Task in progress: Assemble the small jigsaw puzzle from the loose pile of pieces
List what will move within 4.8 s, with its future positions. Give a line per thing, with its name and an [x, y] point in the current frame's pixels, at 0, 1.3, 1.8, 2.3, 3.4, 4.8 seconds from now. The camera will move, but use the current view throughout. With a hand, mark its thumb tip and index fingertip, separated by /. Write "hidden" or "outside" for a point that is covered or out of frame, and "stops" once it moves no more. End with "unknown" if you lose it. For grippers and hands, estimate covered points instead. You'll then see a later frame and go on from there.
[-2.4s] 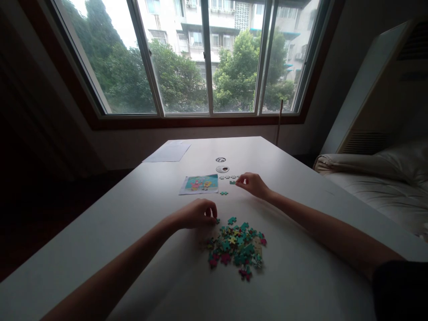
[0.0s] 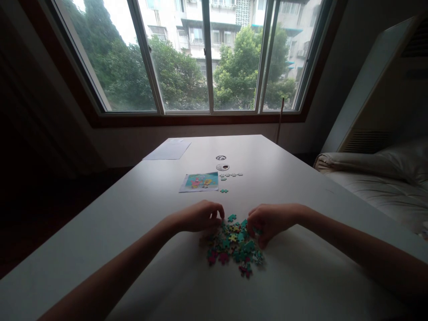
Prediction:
green puzzle piece: [219, 221] [235, 215] [236, 213] [247, 191] [227, 178] [230, 180]
left hand: [219, 223]/[224, 222] [235, 217]/[232, 220] [236, 211]/[233, 216] [223, 208]/[222, 209] [215, 209]/[215, 210] [221, 212]/[222, 215]
right hand: [266, 254]/[255, 239] [242, 224]/[239, 218] [241, 223]/[238, 212] [249, 198]/[249, 189] [228, 179]/[229, 177] [269, 240]/[260, 230]

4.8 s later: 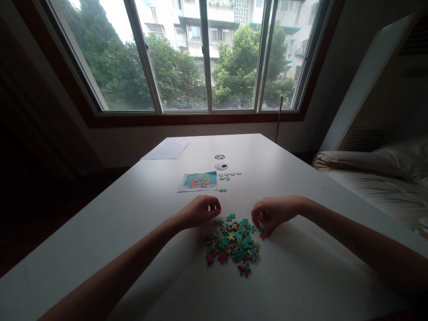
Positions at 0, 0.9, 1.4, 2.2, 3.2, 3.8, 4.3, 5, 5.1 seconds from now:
red and teal puzzle piece: [263, 233] [240, 215] [236, 215] [233, 206] [231, 193] [222, 194] stops
magenta puzzle piece: [211, 258] [211, 258] [211, 258] [211, 258] [211, 258] [211, 258] [206, 256] [217, 229] [218, 225]
left hand: [219, 212]/[220, 214] [235, 219]/[233, 222] [235, 216]/[232, 221] [230, 208]/[229, 211] [212, 207]/[209, 209] [205, 236]/[189, 240] [200, 264]/[194, 254] [193, 257]/[197, 254] [195, 253]/[199, 251]
right hand: [268, 240]/[259, 229] [245, 217]/[244, 213] [241, 218]/[240, 213] [242, 208]/[241, 206] [239, 196]/[239, 196] [226, 194]/[226, 193] [230, 195]/[229, 195] [237, 203]/[236, 203] [237, 204]/[236, 204]

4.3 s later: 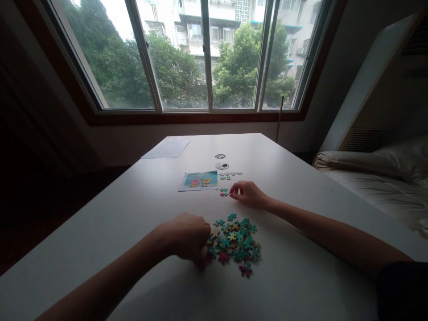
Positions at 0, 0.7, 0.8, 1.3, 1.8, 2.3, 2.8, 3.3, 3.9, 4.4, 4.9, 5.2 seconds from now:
magenta puzzle piece: [209, 258] [220, 229] [221, 225] [228, 208] [231, 210] [240, 185] [238, 194] stops
olive green puzzle piece: [205, 243] [205, 243] [205, 243] [205, 243] [205, 243] [205, 244] [206, 245] [212, 226] [217, 206] [228, 202] [233, 203] [234, 208]
left hand: [204, 266]/[197, 255] [197, 259]/[200, 256] [198, 255]/[202, 253] [229, 215]/[228, 213] [230, 216]/[229, 217] [202, 247]/[198, 238] [203, 250]/[203, 241] [197, 232]/[201, 230] [217, 206]/[212, 209] [228, 205]/[224, 208] [231, 206]/[228, 210] [236, 208]/[231, 211]
right hand: [233, 195]/[232, 195] [241, 204]/[240, 204] [240, 205]/[239, 205] [235, 212]/[232, 208] [235, 212]/[234, 211] [248, 188]/[247, 187] [244, 194]/[243, 195] [243, 199]/[238, 199] [241, 197]/[236, 198] [237, 208]/[235, 204] [236, 209]/[236, 208] [237, 210]/[236, 211]

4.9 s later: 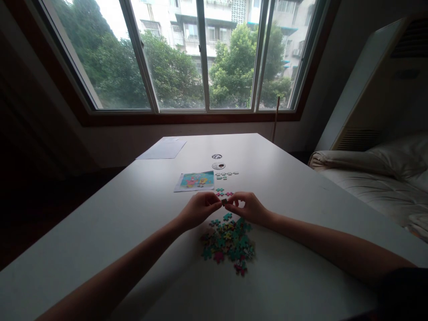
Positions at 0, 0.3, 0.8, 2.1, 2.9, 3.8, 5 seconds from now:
olive green puzzle piece: [224, 202] [224, 206] [225, 198] [234, 186] [241, 173] stops
teal puzzle piece: [227, 217] [227, 217] [227, 217] [223, 213] [219, 212] [218, 211] [226, 204]
left hand: [223, 204]/[219, 209] [227, 206]/[223, 210] [226, 203]/[222, 206] [219, 213]/[222, 215] [215, 211]/[219, 212] [215, 211]/[217, 211] [226, 209]/[223, 209]
right hand: [227, 207]/[227, 207] [228, 208]/[227, 209] [231, 202]/[232, 200] [239, 188]/[239, 188] [243, 172]/[243, 172] [240, 184]/[239, 184] [232, 208]/[233, 205]

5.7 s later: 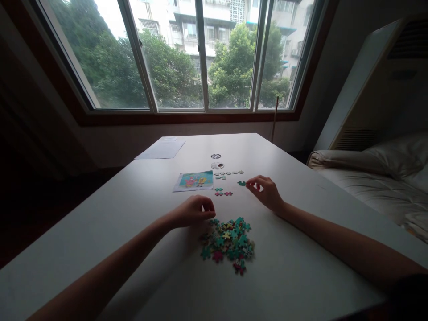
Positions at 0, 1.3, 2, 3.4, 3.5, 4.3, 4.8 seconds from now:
teal puzzle piece: [242, 183] [216, 182] stops
teal puzzle piece: [240, 220] [240, 220] [237, 219] [232, 210] [230, 207] [224, 203] [224, 201]
left hand: [214, 215]/[212, 216] [210, 221]/[208, 220] [215, 221]/[215, 221] [218, 218]/[219, 220] [218, 216]/[219, 219] [221, 207]/[220, 209] [220, 203]/[219, 206]
right hand: [248, 186]/[248, 186] [218, 181]/[218, 181] [237, 217]/[232, 216] [236, 212]/[227, 210] [234, 210]/[226, 209] [228, 203]/[227, 201] [230, 200]/[230, 201]

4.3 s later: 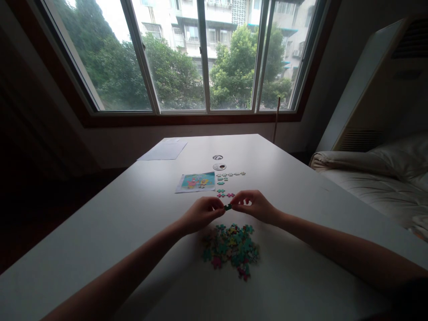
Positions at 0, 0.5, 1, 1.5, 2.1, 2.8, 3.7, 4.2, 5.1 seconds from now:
teal puzzle piece: [228, 207] [228, 205] [237, 185] [228, 181] stops
dark teal puzzle piece: hidden hidden hidden hidden hidden hidden [239, 225] [241, 219] [235, 215]
left hand: [226, 212]/[225, 213] [225, 208]/[223, 211] [220, 206]/[218, 208] [215, 202]/[214, 205] [217, 202]/[221, 194] [221, 210]/[223, 195] [222, 212]/[227, 209] [230, 219]/[234, 221] [230, 215]/[230, 219]
right hand: [233, 208]/[232, 206] [235, 205]/[235, 205] [244, 186]/[243, 186] [232, 181]/[231, 181] [234, 189]/[232, 190] [232, 197]/[231, 197] [248, 232]/[239, 225] [245, 222]/[241, 217] [239, 218]/[237, 208]

